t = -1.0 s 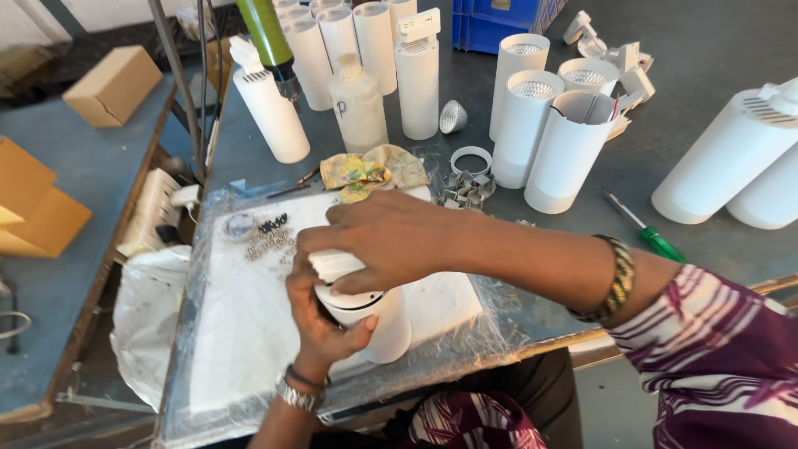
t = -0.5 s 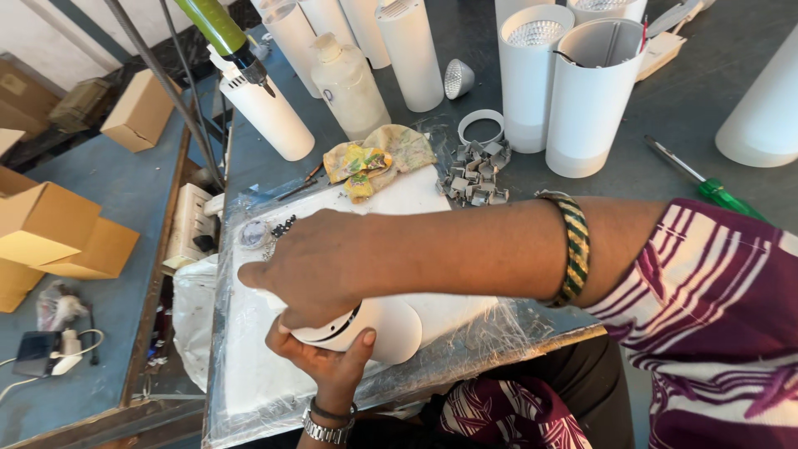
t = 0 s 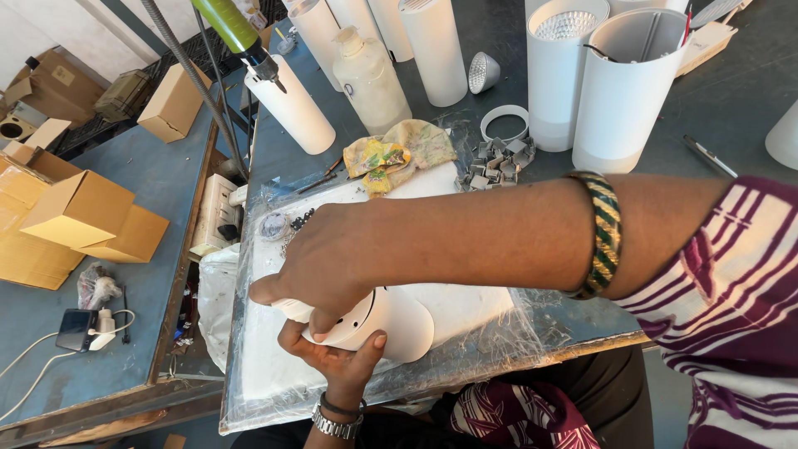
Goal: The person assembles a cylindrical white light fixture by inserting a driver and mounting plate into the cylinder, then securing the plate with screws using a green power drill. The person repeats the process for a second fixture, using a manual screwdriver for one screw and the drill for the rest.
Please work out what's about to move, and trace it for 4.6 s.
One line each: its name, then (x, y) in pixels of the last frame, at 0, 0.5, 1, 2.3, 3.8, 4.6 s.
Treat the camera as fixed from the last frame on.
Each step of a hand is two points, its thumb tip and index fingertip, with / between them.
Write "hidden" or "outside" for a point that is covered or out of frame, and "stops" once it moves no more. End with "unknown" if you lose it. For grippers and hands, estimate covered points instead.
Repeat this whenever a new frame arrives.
white cylindrical light fixture with vented cap and track adapter: (374, 322) (373, 327) (373, 325) (375, 320) (367, 295) (367, 293)
left hand: (378, 334)/(306, 312) (377, 340)/(296, 318) (383, 342)/(299, 323) (422, 368)/(356, 286) (422, 332)/(346, 297) (419, 325)/(341, 302)
right hand: (331, 330)/(272, 301) (314, 337)/(275, 294) (314, 324)/(257, 288) (338, 347)/(329, 297) (353, 212)/(365, 236) (359, 185)/(364, 217)

